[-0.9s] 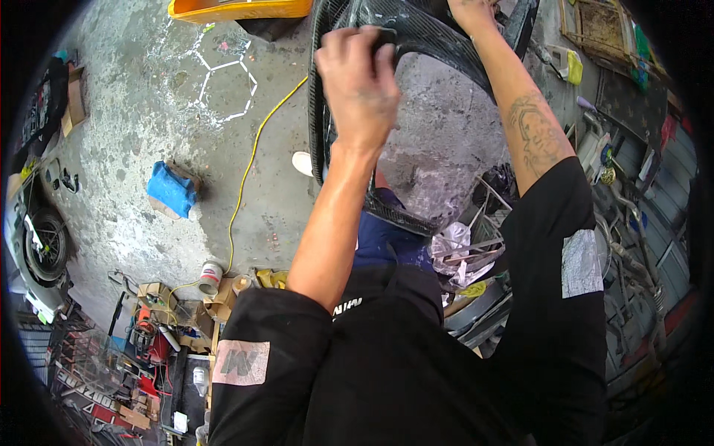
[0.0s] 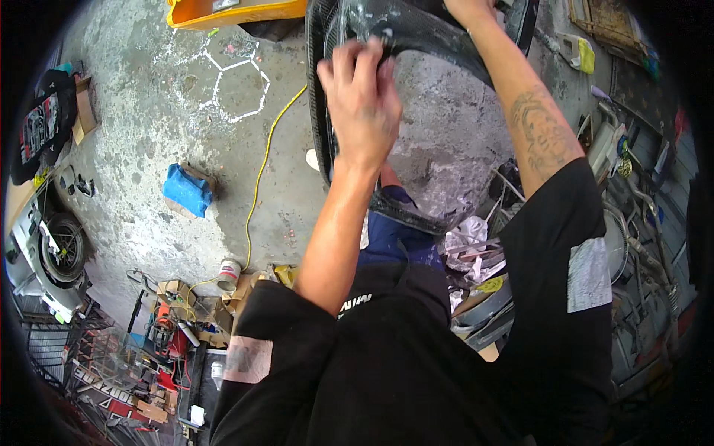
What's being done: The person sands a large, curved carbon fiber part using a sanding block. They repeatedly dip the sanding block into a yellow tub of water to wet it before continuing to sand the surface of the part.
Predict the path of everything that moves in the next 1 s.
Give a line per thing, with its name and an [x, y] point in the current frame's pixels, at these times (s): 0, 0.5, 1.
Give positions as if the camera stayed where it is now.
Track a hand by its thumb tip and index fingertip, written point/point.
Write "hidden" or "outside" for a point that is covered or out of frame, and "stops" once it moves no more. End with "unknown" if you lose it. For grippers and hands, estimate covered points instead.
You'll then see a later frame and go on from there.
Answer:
dark sanding block: [377, 51] [376, 31] [376, 71]
left hand: [386, 68]/[381, 52] [386, 48]/[376, 30] [389, 77]/[385, 60]

